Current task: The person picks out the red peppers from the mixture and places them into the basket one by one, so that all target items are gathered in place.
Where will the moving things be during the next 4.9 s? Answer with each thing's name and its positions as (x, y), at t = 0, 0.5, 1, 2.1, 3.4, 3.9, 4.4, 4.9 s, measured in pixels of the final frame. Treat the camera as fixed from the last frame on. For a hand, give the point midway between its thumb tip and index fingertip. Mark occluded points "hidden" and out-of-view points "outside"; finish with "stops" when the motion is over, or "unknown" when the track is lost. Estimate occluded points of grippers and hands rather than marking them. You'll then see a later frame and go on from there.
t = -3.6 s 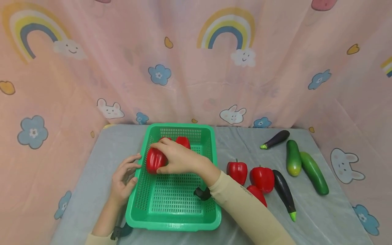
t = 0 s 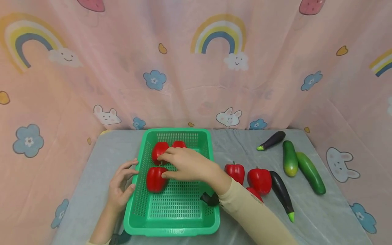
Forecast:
right hand: (170, 167) (178, 166) (192, 166) (234, 167) (238, 174) stops

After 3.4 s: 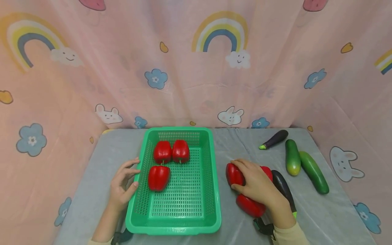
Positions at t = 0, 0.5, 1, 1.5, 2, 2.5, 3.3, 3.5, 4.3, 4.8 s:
red bell pepper: (236, 175) (236, 175) (236, 174) (235, 173) (235, 171) (236, 168) (224, 160) (218, 158) (203, 152) (191, 146)
right hand: (239, 173) (240, 173) (239, 172) (239, 171) (240, 169) (240, 165) (227, 159) (222, 158) (206, 151) (195, 146)

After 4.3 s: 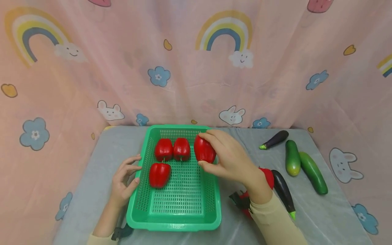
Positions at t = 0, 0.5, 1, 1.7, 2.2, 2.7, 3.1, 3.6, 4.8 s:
red bell pepper: (205, 150) (194, 143) (185, 147) (178, 153) (178, 162) (179, 167) (180, 170) (181, 172) (180, 173)
right hand: (207, 149) (197, 144) (189, 146) (183, 151) (183, 160) (183, 166) (184, 170) stops

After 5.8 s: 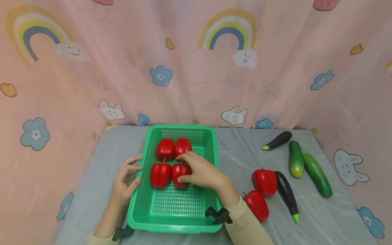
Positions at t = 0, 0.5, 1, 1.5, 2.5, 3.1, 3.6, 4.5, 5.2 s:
right hand: (186, 169) (184, 169) (185, 168) (199, 163) (233, 165) (250, 169) (261, 175) (268, 181) (266, 181)

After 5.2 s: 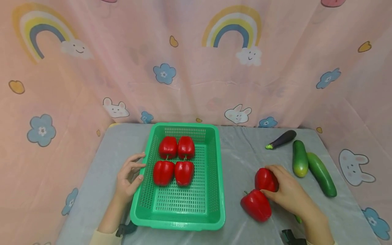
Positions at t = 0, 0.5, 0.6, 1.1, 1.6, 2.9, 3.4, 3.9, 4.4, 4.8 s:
large red bell pepper: (267, 181) (267, 181) (267, 180) (268, 179) (265, 175) (237, 169) (224, 166) (207, 162) (186, 165) (174, 169)
right hand: (269, 180) (268, 180) (268, 180) (269, 176) (266, 172) (241, 166) (228, 164) (210, 160) (189, 163) (177, 167)

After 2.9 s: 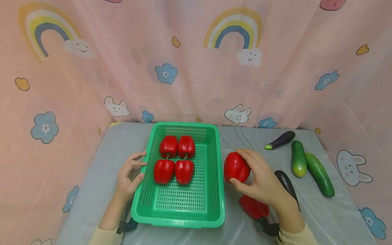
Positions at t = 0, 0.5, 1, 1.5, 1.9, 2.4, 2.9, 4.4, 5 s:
large red bell pepper: (237, 167) (225, 164) (208, 160) (188, 162) (176, 167) (168, 172) (164, 181) (163, 196) (161, 198)
right hand: (241, 165) (228, 162) (211, 159) (190, 161) (178, 165) (169, 171) (166, 179) (165, 195) (164, 197)

